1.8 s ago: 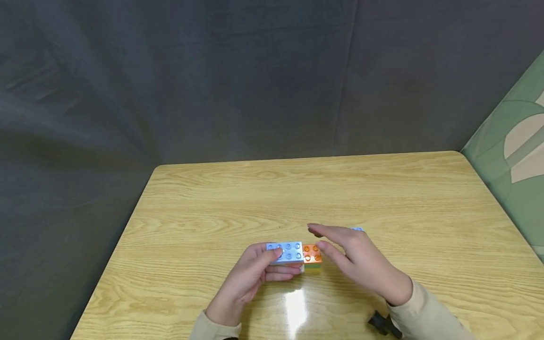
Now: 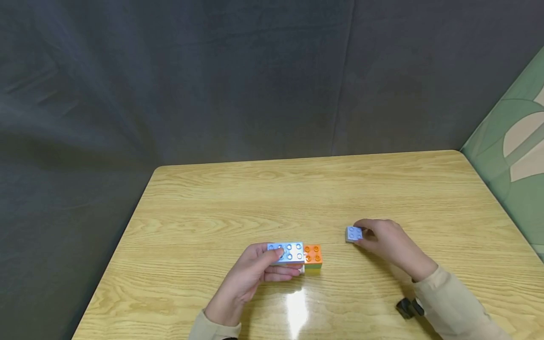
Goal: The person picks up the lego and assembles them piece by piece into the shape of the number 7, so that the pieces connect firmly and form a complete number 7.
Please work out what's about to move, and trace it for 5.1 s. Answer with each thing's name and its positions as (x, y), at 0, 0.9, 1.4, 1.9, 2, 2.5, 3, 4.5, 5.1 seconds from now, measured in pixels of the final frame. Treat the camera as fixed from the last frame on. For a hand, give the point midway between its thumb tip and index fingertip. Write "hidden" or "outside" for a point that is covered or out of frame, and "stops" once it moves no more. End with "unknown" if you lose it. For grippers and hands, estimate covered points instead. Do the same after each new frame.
small light blue square lego brick: (354, 234) (346, 233) (340, 237) (336, 240) (334, 241) (329, 243) (325, 246) (313, 250) (313, 250)
right hand: (361, 235) (353, 235) (347, 238) (341, 240) (340, 241) (335, 244) (330, 247) (320, 251) (319, 252)

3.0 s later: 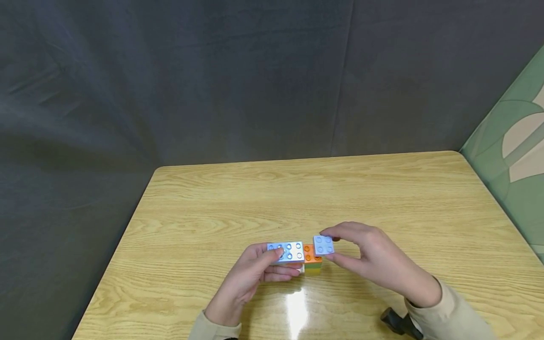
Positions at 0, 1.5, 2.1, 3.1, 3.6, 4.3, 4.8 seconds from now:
small light blue square lego brick: (324, 246) (313, 250) stops
right hand: (329, 247) (319, 252) stops

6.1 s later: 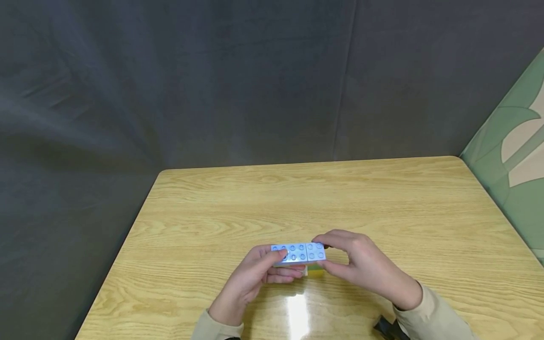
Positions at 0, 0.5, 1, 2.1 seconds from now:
small light blue square lego brick: (315, 252) (316, 249) (319, 241) hidden
left hand: (299, 254) (299, 250) (293, 241) unknown
right hand: (321, 254) (323, 250) (325, 240) unknown

